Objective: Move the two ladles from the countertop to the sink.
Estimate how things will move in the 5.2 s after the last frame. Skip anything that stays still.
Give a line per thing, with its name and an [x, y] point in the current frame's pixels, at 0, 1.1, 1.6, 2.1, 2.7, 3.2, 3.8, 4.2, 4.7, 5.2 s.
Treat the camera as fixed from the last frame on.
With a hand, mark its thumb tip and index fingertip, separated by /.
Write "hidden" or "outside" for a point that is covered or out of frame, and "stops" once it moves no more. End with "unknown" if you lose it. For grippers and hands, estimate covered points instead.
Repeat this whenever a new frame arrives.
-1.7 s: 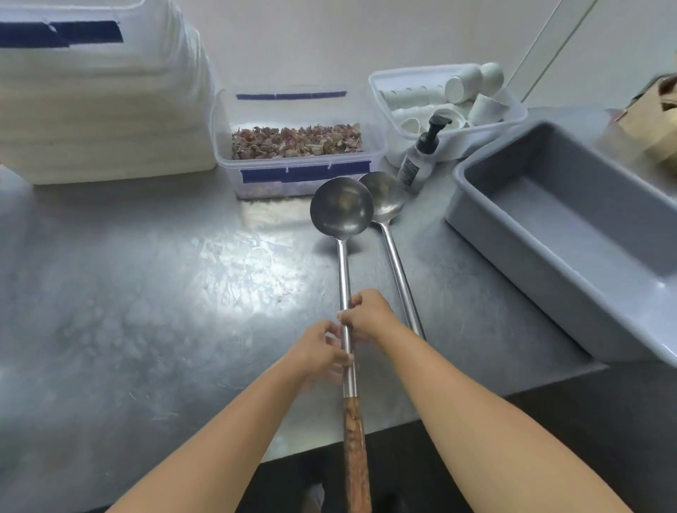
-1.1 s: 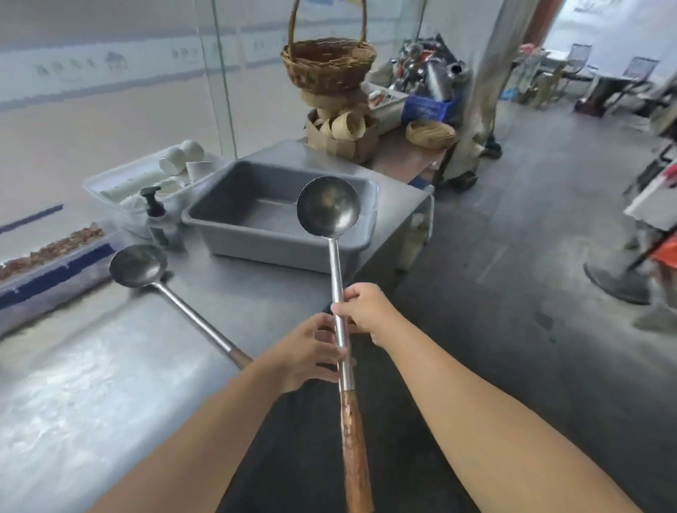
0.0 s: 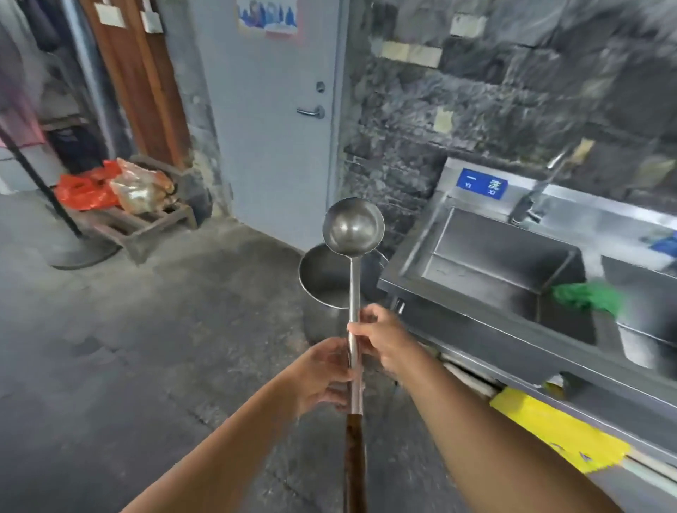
steel ladle with dark wooden handle: [355, 344] [472, 269] [453, 271] [453, 283] stops
left hand: [351, 379]/[361, 354] [476, 273]/[481, 269] [455, 271]/[459, 270] [454, 283]/[457, 281] [454, 274]/[449, 272] [438, 233]/[437, 231] [299, 322]/[292, 315] outside unknown
right hand: [347, 329]/[352, 320] [467, 266]/[467, 267] [452, 270]/[449, 270] [452, 280]/[449, 277] [459, 276]/[458, 276] [457, 232]/[455, 232] [314, 298]/[300, 290] outside unknown

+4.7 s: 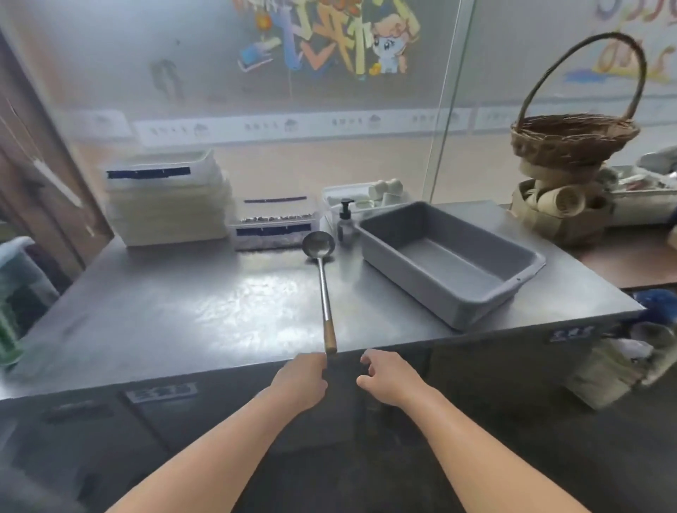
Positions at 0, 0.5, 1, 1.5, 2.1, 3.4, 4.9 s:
steel ladle with light wooden handle: [324, 291] [324, 291] [324, 292] [323, 296] [383, 295] hidden hidden
left hand: [321, 378]/[327, 365] [330, 306]/[323, 299] [328, 301]/[322, 296] [323, 298]/[320, 294] [376, 302]/[381, 290] unknown
right hand: [359, 377]/[362, 361] [337, 290]/[341, 287] [319, 288]/[324, 284] [320, 286]/[320, 281] [378, 279]/[381, 271] unknown

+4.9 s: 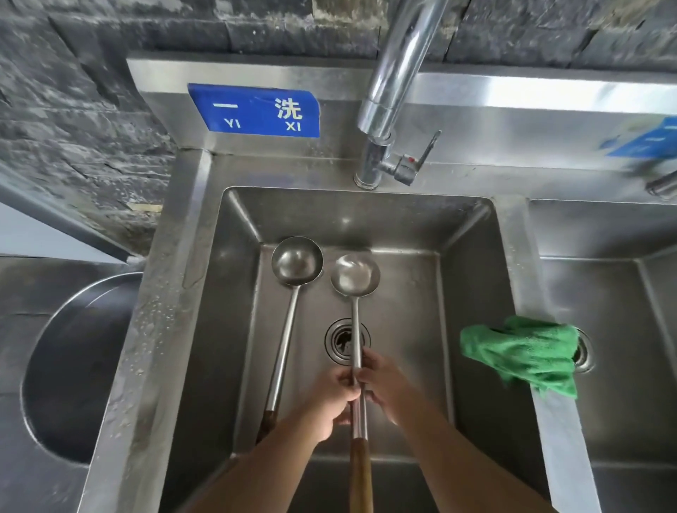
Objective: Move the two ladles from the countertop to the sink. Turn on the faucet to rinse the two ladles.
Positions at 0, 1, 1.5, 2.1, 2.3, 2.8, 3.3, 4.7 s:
steel ladle with light wooden handle: [357, 376] [357, 368] [358, 347] stops
left hand: [359, 391]/[366, 383] [353, 391]/[350, 384] [339, 286]/[341, 278] [385, 147]/[395, 133] [386, 150]/[398, 131] [383, 150]/[387, 142] [378, 149]/[383, 143] [330, 237]/[315, 236]
right hand: [353, 378]/[347, 360] [361, 375]/[358, 374] [370, 285]/[367, 276] [390, 170]/[398, 149] [390, 169]/[388, 161] [393, 165]/[386, 156] [395, 164]/[389, 152] [344, 257]/[337, 256]

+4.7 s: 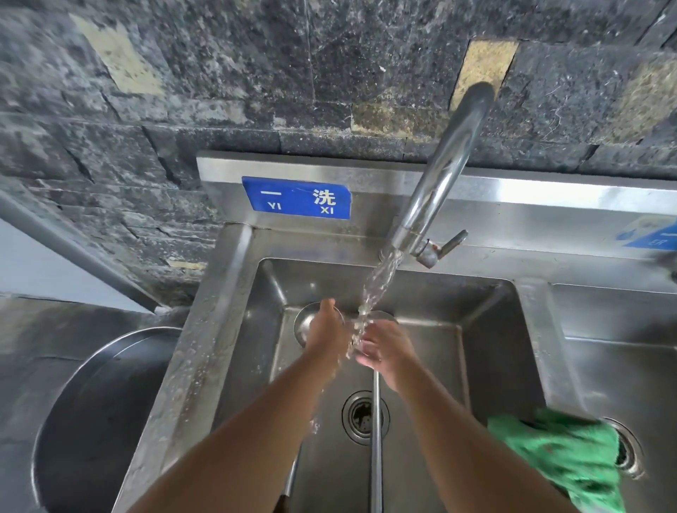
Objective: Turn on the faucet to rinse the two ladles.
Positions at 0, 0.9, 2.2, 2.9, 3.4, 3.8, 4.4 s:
steel ladle with dark wooden handle: [295, 460] [297, 420] [422, 380] [376, 375] [291, 406] [220, 429] [231, 434]
left hand: [353, 312]/[338, 308] [313, 396]/[317, 407] [324, 370]/[327, 360] [296, 366]/[295, 361] [337, 387]/[333, 374] [282, 387]/[275, 378] [293, 386]/[285, 392]
right hand: [366, 331]/[360, 330] [304, 382]/[300, 382] [454, 351]/[446, 347] [418, 354]/[413, 352] [345, 370]/[342, 367] [303, 352]/[293, 380] [298, 364]/[272, 373]

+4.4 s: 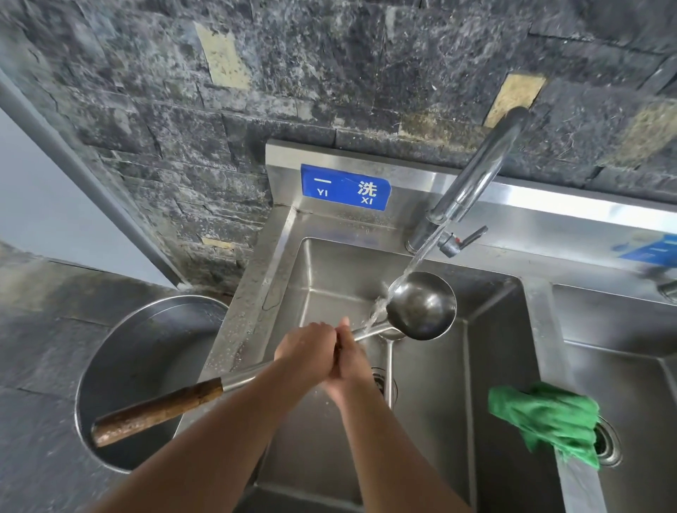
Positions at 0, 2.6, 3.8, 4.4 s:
steel ladle with dark wooden handle: [291, 361] [316, 361] [324, 365] [336, 387]
left hand: [334, 337]/[325, 343] [349, 339]/[335, 351] [347, 344]/[335, 356] [356, 333]/[365, 367]
right hand: [340, 320]/[316, 327] [354, 333]/[347, 333] [384, 319]/[383, 327] [358, 329]/[345, 340]

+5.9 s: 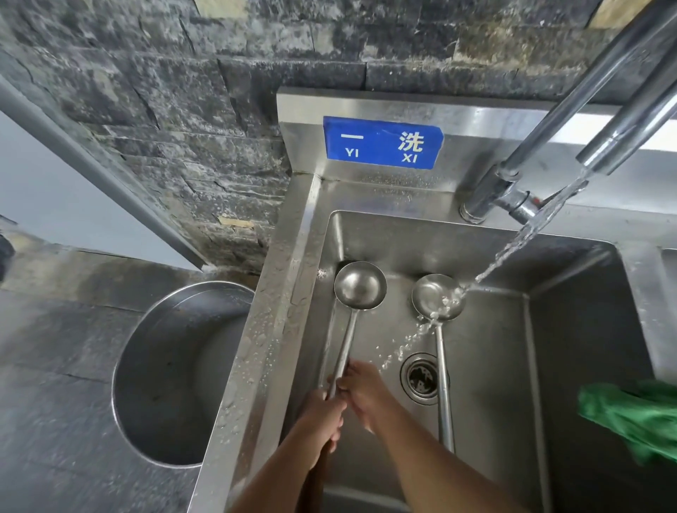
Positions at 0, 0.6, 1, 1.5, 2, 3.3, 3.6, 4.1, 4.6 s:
steel ladle with dark wooden handle: [337, 381] [342, 425] stops
steel ladle with light wooden handle: [443, 386] [443, 386] [443, 386] [468, 404] [474, 336] [437, 343] [414, 346] [305, 376] [237, 395]
left hand: [341, 399]/[342, 401] [335, 434]/[347, 393] [444, 433]/[431, 416] [434, 443]/[426, 449] [410, 340]/[409, 324] [369, 344]/[360, 341] [339, 359]/[331, 352] [377, 356]/[362, 355] [366, 339]/[348, 355]
right hand: [337, 390]/[332, 381] [365, 384]/[357, 378] [440, 413]/[444, 407] [424, 405]/[425, 393] [429, 330]/[434, 324] [404, 298]/[407, 323] [459, 290]/[462, 309] [421, 321]/[387, 309] [419, 351]/[415, 354]

